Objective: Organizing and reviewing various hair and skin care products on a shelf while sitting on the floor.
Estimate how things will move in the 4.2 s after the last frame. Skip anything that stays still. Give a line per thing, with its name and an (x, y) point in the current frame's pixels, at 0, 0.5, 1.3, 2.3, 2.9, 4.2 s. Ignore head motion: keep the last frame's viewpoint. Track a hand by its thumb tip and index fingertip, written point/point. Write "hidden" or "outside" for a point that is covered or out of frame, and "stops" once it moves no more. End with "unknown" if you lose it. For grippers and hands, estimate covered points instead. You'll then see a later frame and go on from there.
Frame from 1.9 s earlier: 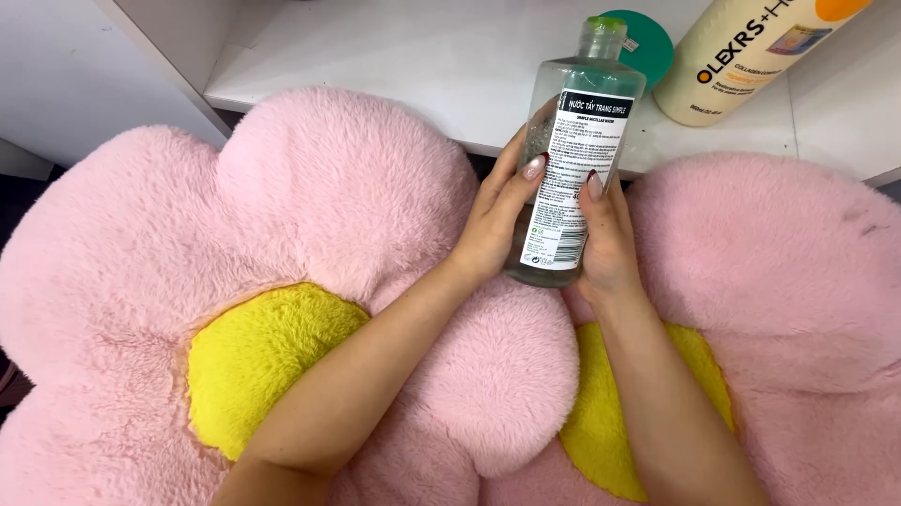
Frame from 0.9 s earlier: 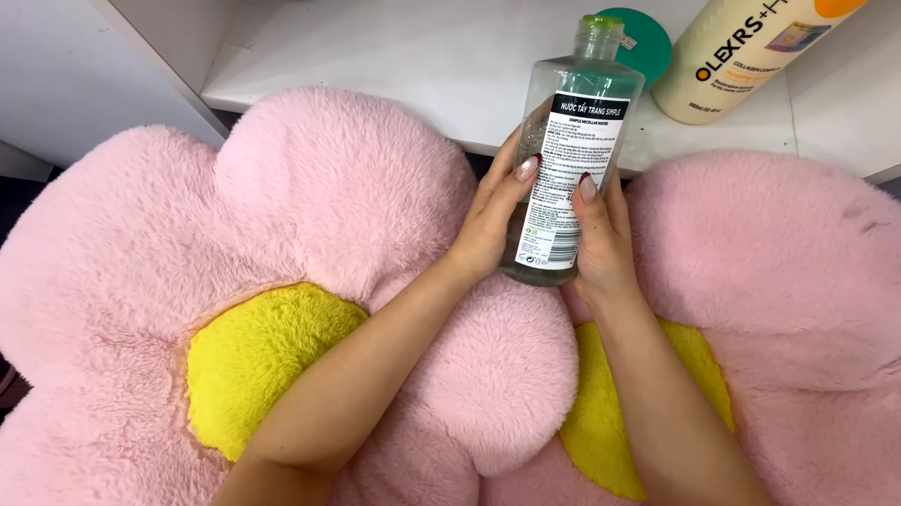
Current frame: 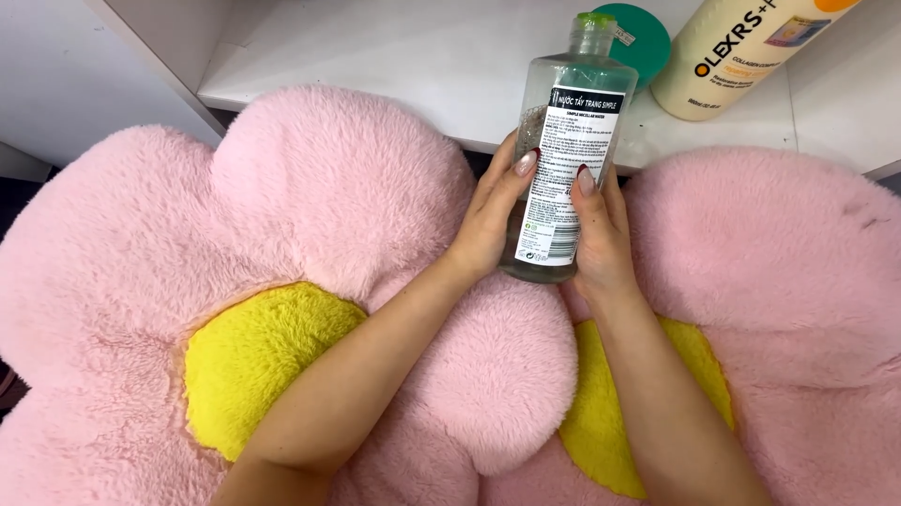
clear Simple micellar water bottle: (566, 152) (569, 152) (569, 150) (544, 155) (558, 156) (580, 160)
left hand: (527, 160)/(543, 122) (531, 159)/(545, 123) (533, 153)/(545, 122) (552, 191)/(489, 128) (527, 175)/(548, 145) (575, 175)/(554, 130)
right hand: (585, 174)/(571, 137) (588, 172)/(572, 138) (617, 160)/(565, 137) (602, 183)/(579, 138) (643, 159)/(610, 122) (606, 169)/(569, 160)

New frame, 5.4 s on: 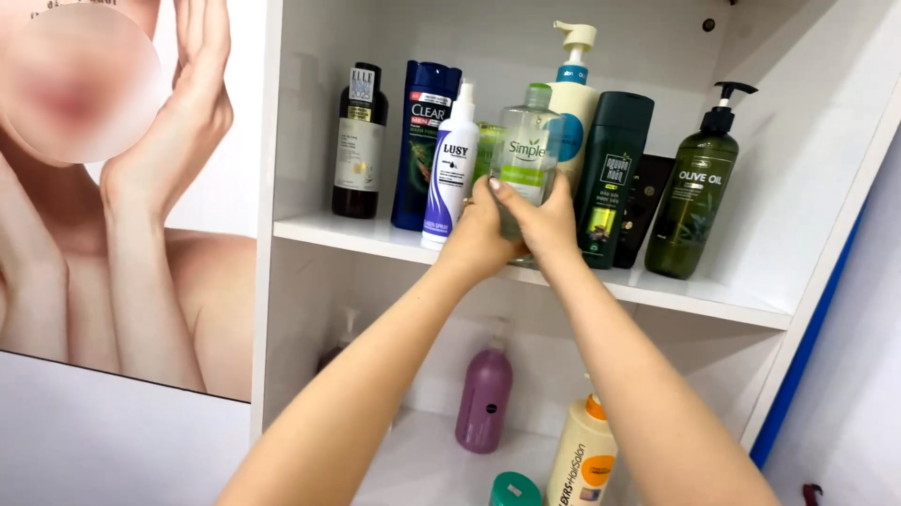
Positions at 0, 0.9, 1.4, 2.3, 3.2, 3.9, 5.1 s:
pink-purple conditioner pump bottle: (486, 394) (486, 394) (486, 394) (477, 376) (493, 491) (492, 489) (519, 497)
left hand: (532, 245)/(481, 173) (520, 264)/(503, 216) (505, 457)/(510, 408) (454, 481)/(448, 461) outside outside/(456, 505) outside
right hand: (496, 185)/(528, 164) (518, 253)/(556, 197) (507, 439)/(505, 392) (473, 341)/(487, 329) outside/(522, 498) outside/(519, 501) outside

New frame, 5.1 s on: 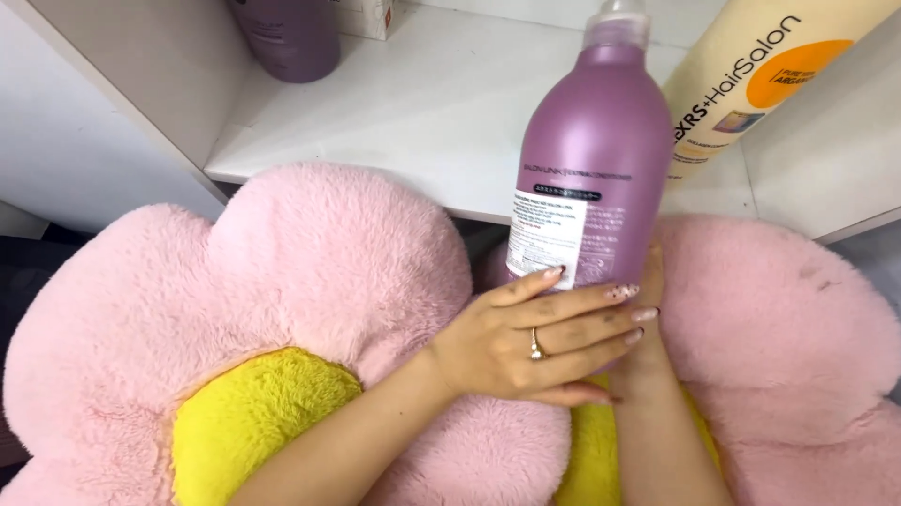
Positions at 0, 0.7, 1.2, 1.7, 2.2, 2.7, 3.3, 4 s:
pink-purple conditioner pump bottle: (588, 183) (580, 203) (565, 191) (557, 189) stops
left hand: (609, 389)/(630, 337) (564, 296)/(502, 170) (571, 302)/(484, 158) (521, 238)/(485, 157) stops
right hand: (668, 217)/(592, 199) (654, 242)/(578, 197) (627, 215)/(573, 191) (601, 228)/(557, 207) (588, 229)/(565, 189) (585, 228)/(566, 186) (585, 227)/(567, 185) (593, 223)/(563, 192)

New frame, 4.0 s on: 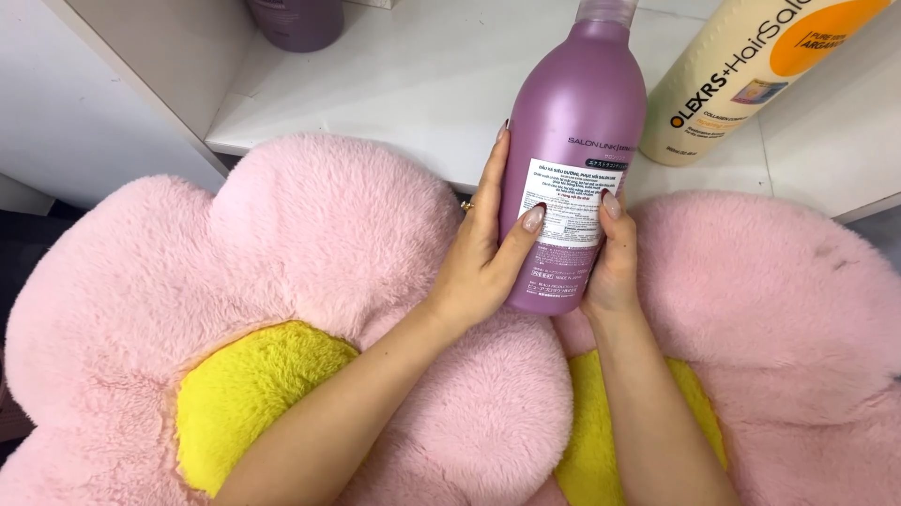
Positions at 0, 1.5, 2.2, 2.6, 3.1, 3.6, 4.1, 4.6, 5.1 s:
pink-purple conditioner pump bottle: (574, 162) (575, 162) (575, 163) (573, 163) (573, 161) (579, 163) (585, 143) (498, 133) hidden
left hand: (538, 211)/(502, 129) (540, 211)/(503, 130) (539, 211)/(502, 130) (537, 210)/(501, 130) (538, 210)/(499, 129) (581, 270)/(501, 127) (565, 224)/(512, 125) (466, 156)/(452, 130) (492, 67)/outside
right hand: (611, 198)/(580, 166) (610, 203)/(584, 166) (606, 205)/(583, 163) (603, 207)/(583, 163) (600, 208)/(580, 163) (637, 193)/(591, 168) (701, 194)/(603, 145) (710, 286)/(688, 134) (613, 422)/outside

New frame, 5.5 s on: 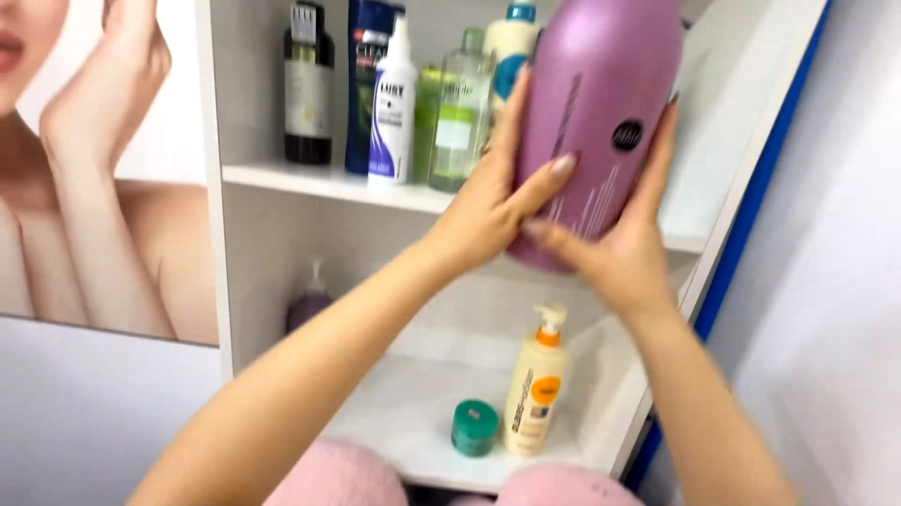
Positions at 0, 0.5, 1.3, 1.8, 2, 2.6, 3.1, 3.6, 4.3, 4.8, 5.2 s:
pink-purple conditioner pump bottle: (598, 119) (619, 108) (609, 127) hidden hidden hidden hidden hidden hidden hidden hidden
dark purple conditioner pump bottle: (308, 309) (308, 309) (308, 309) (322, 330) (325, 326) (370, 341) (476, 445) (460, 464) stops
left hand: (569, 164)/(519, 71) (585, 156)/(566, 96) (406, 296)/(386, 265) (343, 375)/(289, 359) (351, 367)/(288, 354) (376, 373)/(350, 352) (459, 481)/(467, 448) (443, 483)/(467, 482) (439, 482)/(466, 486) (440, 485)/(469, 494) (439, 484)/(468, 495)
right hand: (537, 235)/(669, 119) (597, 158)/(664, 114) (457, 336)/(445, 312) (356, 356)/(355, 354) (364, 344)/(352, 349) (394, 390)/(408, 360) (529, 483)/(493, 483) (501, 482)/(477, 476) stops

